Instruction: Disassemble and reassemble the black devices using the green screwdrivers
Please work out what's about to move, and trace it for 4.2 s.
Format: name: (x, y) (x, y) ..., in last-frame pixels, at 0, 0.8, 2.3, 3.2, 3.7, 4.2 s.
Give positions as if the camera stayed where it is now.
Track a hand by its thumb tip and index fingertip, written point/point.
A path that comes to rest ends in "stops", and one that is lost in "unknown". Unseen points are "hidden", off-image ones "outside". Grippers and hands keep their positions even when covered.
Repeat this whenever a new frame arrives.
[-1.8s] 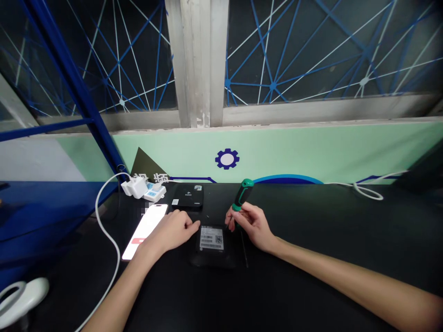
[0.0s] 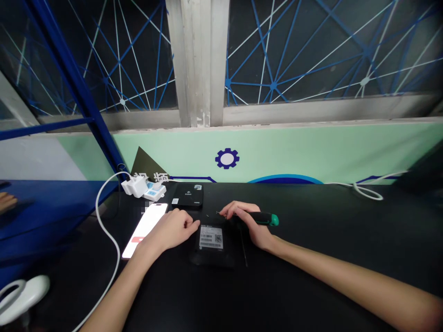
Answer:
green and black screwdriver: (255, 218) (250, 222) (251, 211) (249, 231) stops
green and black screwdriver: (242, 239) (242, 239) (242, 239) (233, 228) (233, 226) (242, 202)
left hand: (199, 221)/(181, 234) (203, 225)/(184, 232) (209, 220)/(209, 221) (207, 220)/(210, 220) (208, 220)/(210, 221) (211, 227)/(210, 218)
right hand: (234, 206)/(230, 222) (228, 212)/(228, 228) (241, 192)/(244, 191) (226, 213)/(223, 203) (226, 212)/(221, 204) (240, 187)/(239, 185)

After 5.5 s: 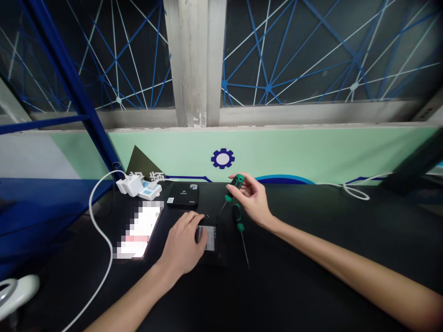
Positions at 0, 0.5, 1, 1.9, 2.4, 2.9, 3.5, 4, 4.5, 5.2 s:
green and black screwdriver: (228, 196) (225, 192) (229, 191) (223, 201) (230, 197) (232, 225) (240, 258) stops
black device cover with label: (210, 243) (210, 244) (212, 245) (211, 244) (210, 243) (208, 241) (207, 242) (205, 240) (205, 240) (209, 225)
left hand: (203, 227)/(208, 219) (203, 227)/(208, 221) (207, 229)/(213, 219) (205, 228)/(211, 221) (203, 226)/(207, 220) (200, 220)/(202, 218) (180, 214)/(189, 213) (179, 219)/(188, 218) (178, 218)/(185, 218) (179, 221)/(181, 225)
right hand: (229, 186)/(231, 181) (224, 180)/(223, 185) (226, 176)/(226, 186) (217, 188)/(219, 191) (225, 184)/(226, 176) (221, 203)/(227, 206) (208, 229)/(209, 217) (212, 273)/(199, 226) (212, 270)/(202, 227) (218, 246)/(219, 221)

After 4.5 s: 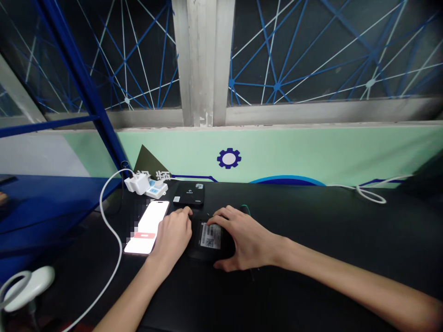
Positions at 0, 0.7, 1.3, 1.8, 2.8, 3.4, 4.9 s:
black device cover with label: (212, 240) (216, 224) (201, 196) stops
green circuit board: hidden (208, 245) (208, 245) (208, 245) (208, 241) (210, 236) (222, 227)
left hand: (184, 217)/(191, 217) (185, 220)/(187, 224) (186, 230)/(186, 236) (187, 229)/(187, 236) (189, 226)/(187, 235) stops
right hand: (219, 270)/(208, 226) (225, 246)/(226, 221) (206, 209)/(213, 197) (207, 208)/(213, 200) (226, 233)/(223, 229) (227, 230)/(229, 230) (228, 224)/(231, 226)

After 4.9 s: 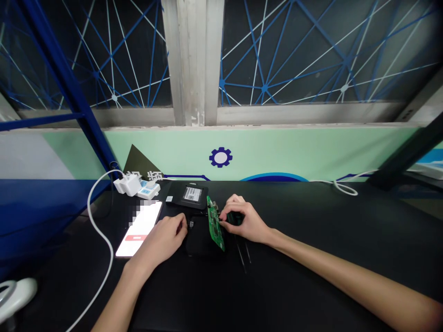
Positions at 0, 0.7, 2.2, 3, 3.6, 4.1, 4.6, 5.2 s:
black device cover with label: (191, 196) (191, 196) (190, 195) (209, 223) (208, 234) stops
green circuit board: (215, 224) (206, 233) (203, 241) (203, 241) hidden hidden hidden hidden
left hand: (184, 224)/(182, 233) (184, 226)/(183, 234) (191, 232)/(183, 236) (182, 224)/(183, 232) (186, 220)/(191, 212) (189, 222)/(191, 213) (188, 222)/(189, 212) (187, 225)/(190, 212)
right hand: (220, 222)/(224, 223) (219, 228)/(219, 226) (193, 212)/(193, 186) (220, 243)/(210, 213) (219, 261)/(209, 225) (217, 262)/(208, 224) (219, 260)/(210, 223) (219, 261)/(212, 226)

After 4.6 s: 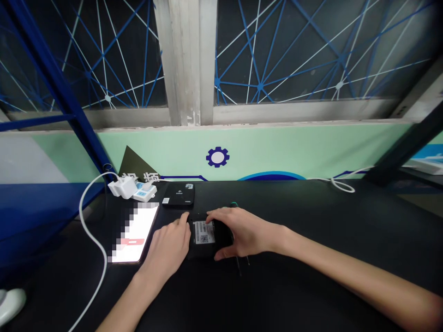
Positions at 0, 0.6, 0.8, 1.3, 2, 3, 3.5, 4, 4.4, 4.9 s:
green and black screwdriver: (240, 245) (240, 245) (240, 245) (240, 245) (235, 225) (232, 195) (218, 202) stops
left hand: (185, 224)/(187, 214) (184, 227)/(187, 213) (184, 227)/(186, 213) (199, 237)/(189, 214) (199, 254)/(192, 220) stops
right hand: (217, 263)/(207, 225) (217, 264)/(210, 227) (218, 262)/(209, 224) (233, 246)/(218, 206) (240, 234)/(227, 204) (234, 190)/(240, 189) (223, 196)/(229, 199) (223, 196)/(230, 199) (222, 196)/(229, 199) (225, 193)/(232, 197)

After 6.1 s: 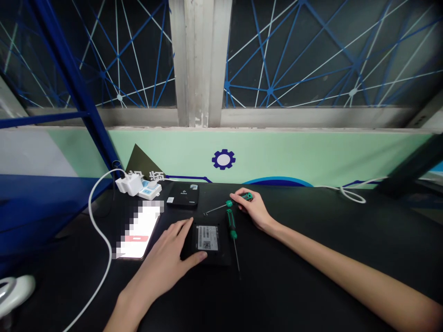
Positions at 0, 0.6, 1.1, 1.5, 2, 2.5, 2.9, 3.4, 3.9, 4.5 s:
green and black screwdriver: (230, 203) (233, 207) (229, 210) (229, 210) (227, 209) (226, 211) (226, 211) (226, 211) (228, 209) (227, 207)
left hand: (204, 251)/(193, 218) (200, 244)/(194, 218) (197, 242)/(201, 222) (197, 243)/(202, 226) (197, 244)/(204, 229) (196, 243)/(204, 227) (198, 243)/(205, 226) (198, 242)/(205, 225) (198, 242)/(205, 226) (195, 239)/(199, 223)
right hand: (231, 194)/(236, 200) (232, 198)/(236, 203) (227, 200)/(233, 207) (227, 199)/(234, 206) (225, 202)/(231, 207) (225, 203)/(230, 209) (225, 202)/(230, 208) (225, 201)/(231, 208) (226, 198)/(233, 206) (228, 198)/(232, 205)

